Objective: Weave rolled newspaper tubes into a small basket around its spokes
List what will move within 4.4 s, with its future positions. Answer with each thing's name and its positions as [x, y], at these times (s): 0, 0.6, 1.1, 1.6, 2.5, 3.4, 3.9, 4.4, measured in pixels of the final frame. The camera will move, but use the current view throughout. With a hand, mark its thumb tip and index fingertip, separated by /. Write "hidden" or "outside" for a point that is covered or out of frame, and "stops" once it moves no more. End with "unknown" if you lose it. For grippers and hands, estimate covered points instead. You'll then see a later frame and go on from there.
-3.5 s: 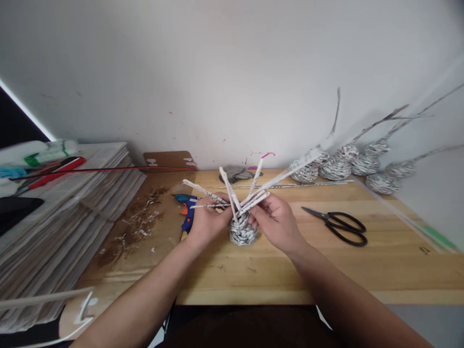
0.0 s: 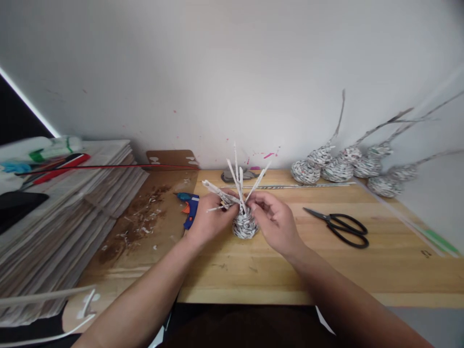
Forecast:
woven newspaper basket with spokes: [245, 222] [244, 223] [244, 225] [248, 225] [250, 233] [253, 235] [251, 231] [248, 229]
left hand: [235, 204]/[239, 202] [238, 206]/[242, 205] [239, 208]/[244, 207] [240, 210]/[244, 209] [234, 210]/[240, 211] [245, 217]/[245, 201] [237, 210]/[244, 209] [230, 216]/[242, 217]
right hand: [251, 206]/[246, 201] [248, 209]/[246, 207] [248, 209]/[252, 213] [253, 203]/[246, 201] [249, 210]/[246, 215] [246, 213]/[245, 212] [255, 201]/[256, 203] [253, 208]/[250, 209]

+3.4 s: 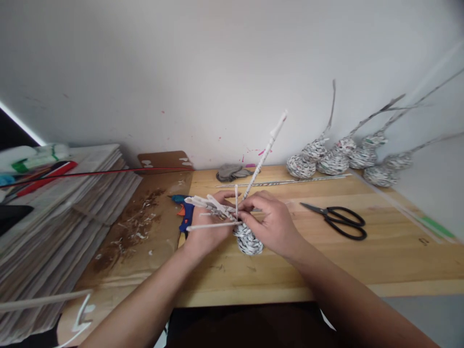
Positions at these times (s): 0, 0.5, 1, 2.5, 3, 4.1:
left hand: [240, 216]/[240, 200] [232, 210]/[238, 209] [225, 217]/[237, 217] [230, 215]/[243, 217] [229, 213]/[234, 202] [235, 218]/[233, 198]
right hand: [240, 212]/[239, 211] [248, 200]/[250, 201] [246, 207]/[244, 208] [249, 208]/[243, 209] [239, 209]/[240, 208] [239, 208]/[237, 209]

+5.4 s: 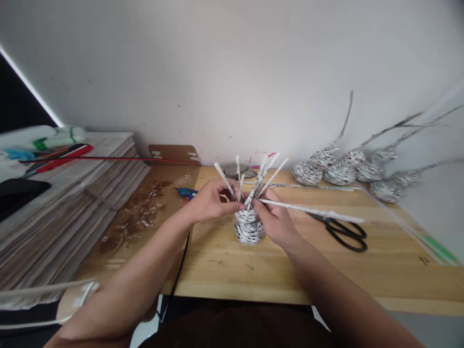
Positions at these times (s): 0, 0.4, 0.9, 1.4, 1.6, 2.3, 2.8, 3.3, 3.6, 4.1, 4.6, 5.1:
woven newspaper basket with spokes: [249, 222] [251, 220] [247, 215] [246, 203] [247, 209] [244, 218] [256, 218] [262, 222] [265, 221] [266, 222] [263, 221] [268, 229]
left hand: [246, 208]/[239, 201] [246, 205]/[244, 194] [238, 201]/[239, 205] [233, 203]/[240, 200] [233, 202]/[238, 201] [245, 214]/[247, 212] [250, 215]/[256, 215] [257, 223]/[267, 217] [256, 225]/[266, 220] [250, 216]/[255, 215] [248, 210]/[252, 213] [255, 218]/[261, 217]
right hand: [252, 199]/[249, 197] [253, 202]/[249, 200] [248, 206]/[246, 201] [252, 205]/[249, 201] [255, 201]/[252, 202] [255, 214]/[246, 213] [263, 209]/[257, 210] [263, 199]/[256, 199] [262, 195]/[251, 197] [267, 193]/[254, 195] [265, 199]/[259, 205] [266, 198]/[264, 204]

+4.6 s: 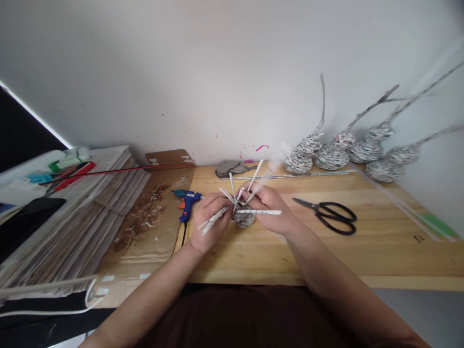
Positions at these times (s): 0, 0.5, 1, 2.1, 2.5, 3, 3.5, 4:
woven newspaper basket with spokes: [243, 214] [247, 220] [249, 228] [249, 231] [248, 230] [242, 232] [243, 236] [239, 233]
left hand: [231, 205]/[234, 208] [235, 212]/[241, 210] [242, 219]/[248, 221] [233, 216]/[241, 225] [231, 218]/[240, 220] [228, 234]/[240, 224] [229, 234]/[237, 224] [225, 226]/[234, 217]
right hand: [241, 194]/[238, 200] [242, 193]/[242, 198] [238, 204]/[242, 203] [236, 197]/[237, 201] [242, 199]/[236, 197] [246, 217]/[240, 221] [247, 225]/[239, 224] [244, 223]/[240, 226]

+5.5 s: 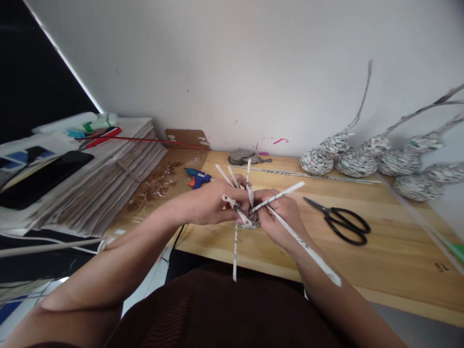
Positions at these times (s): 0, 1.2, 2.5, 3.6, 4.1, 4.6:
left hand: [245, 216]/[246, 220] [244, 200]/[235, 190] [238, 205]/[241, 207] [239, 202]/[243, 201] [242, 203]/[247, 200] [239, 200]/[244, 199]
right hand: [262, 205]/[245, 205] [258, 202]/[245, 202] [254, 212]/[252, 214] [258, 203]/[255, 206] [252, 202]/[250, 203] [253, 199]/[253, 202]

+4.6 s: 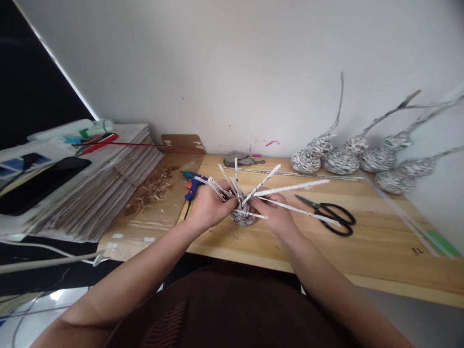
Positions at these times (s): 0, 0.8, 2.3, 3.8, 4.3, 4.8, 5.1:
right hand: [247, 196]/[248, 199] [246, 192]/[240, 187] [249, 188]/[252, 189] [248, 199]/[247, 198] [248, 190]/[250, 193] [248, 188]/[248, 194] [247, 195]/[244, 194]

